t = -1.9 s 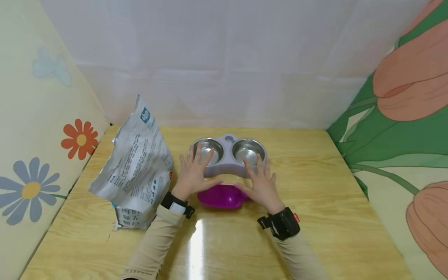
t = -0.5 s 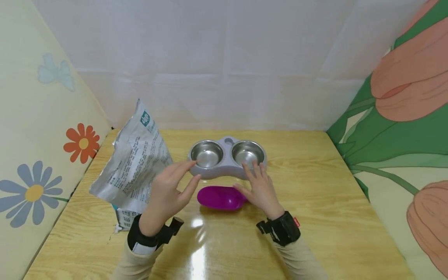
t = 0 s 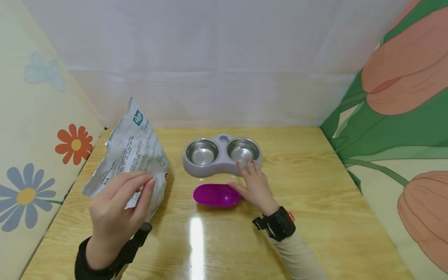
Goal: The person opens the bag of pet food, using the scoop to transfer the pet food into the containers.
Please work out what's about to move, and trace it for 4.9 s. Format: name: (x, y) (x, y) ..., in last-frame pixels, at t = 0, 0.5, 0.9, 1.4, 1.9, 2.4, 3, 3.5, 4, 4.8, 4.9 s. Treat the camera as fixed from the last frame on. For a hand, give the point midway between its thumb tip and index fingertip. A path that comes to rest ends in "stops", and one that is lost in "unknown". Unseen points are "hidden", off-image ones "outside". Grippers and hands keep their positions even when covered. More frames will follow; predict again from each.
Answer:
left hand: (162, 180) (106, 171) (105, 172) (104, 170) (104, 166) (110, 166) (113, 168) (114, 171) (114, 170) (123, 164) (124, 165)
right hand: (243, 173) (238, 174) (224, 166) (173, 166) (125, 172) (118, 173) (119, 172) (124, 170) (128, 169) (130, 165) (130, 165)

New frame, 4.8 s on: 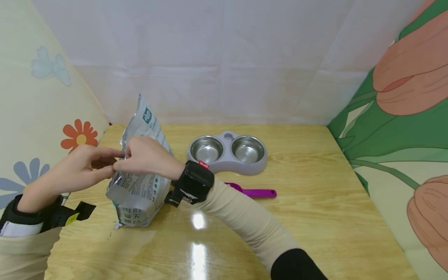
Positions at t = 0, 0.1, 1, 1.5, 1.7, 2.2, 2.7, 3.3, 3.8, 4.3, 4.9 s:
left hand: (129, 163) (130, 164) (129, 168) (130, 163) (132, 161) (128, 161) (120, 156) (129, 160) (135, 147) (129, 146) (121, 141)
right hand: (136, 165) (137, 165) (141, 163) (137, 162) (138, 159) (146, 160) (153, 157) (149, 154) (144, 148) (149, 147) (156, 148)

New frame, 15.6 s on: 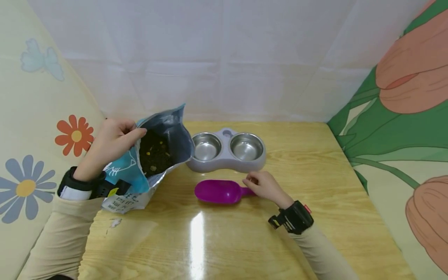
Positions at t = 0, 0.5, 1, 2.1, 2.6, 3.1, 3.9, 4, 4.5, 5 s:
silver and teal pet food bag: (148, 159) (155, 161) (159, 162) hidden hidden (161, 163) stops
magenta plastic scoop: (225, 192) (225, 192) (225, 192) (225, 192) (225, 192) (229, 187) (247, 175) (247, 174) (228, 163) (199, 155)
left hand: (147, 136) (159, 142) (168, 146) unknown
right hand: (254, 184) (260, 187) (263, 189) (258, 196) (256, 198) (261, 193) (282, 183) (282, 182) (268, 169) (236, 159)

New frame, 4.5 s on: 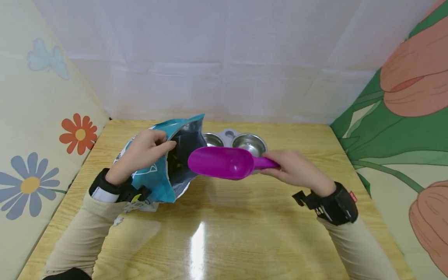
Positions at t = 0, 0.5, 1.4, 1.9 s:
magenta plastic scoop: (230, 163) (201, 155) (182, 162) (174, 163)
right hand: (270, 170) (237, 160) (196, 154) (188, 153)

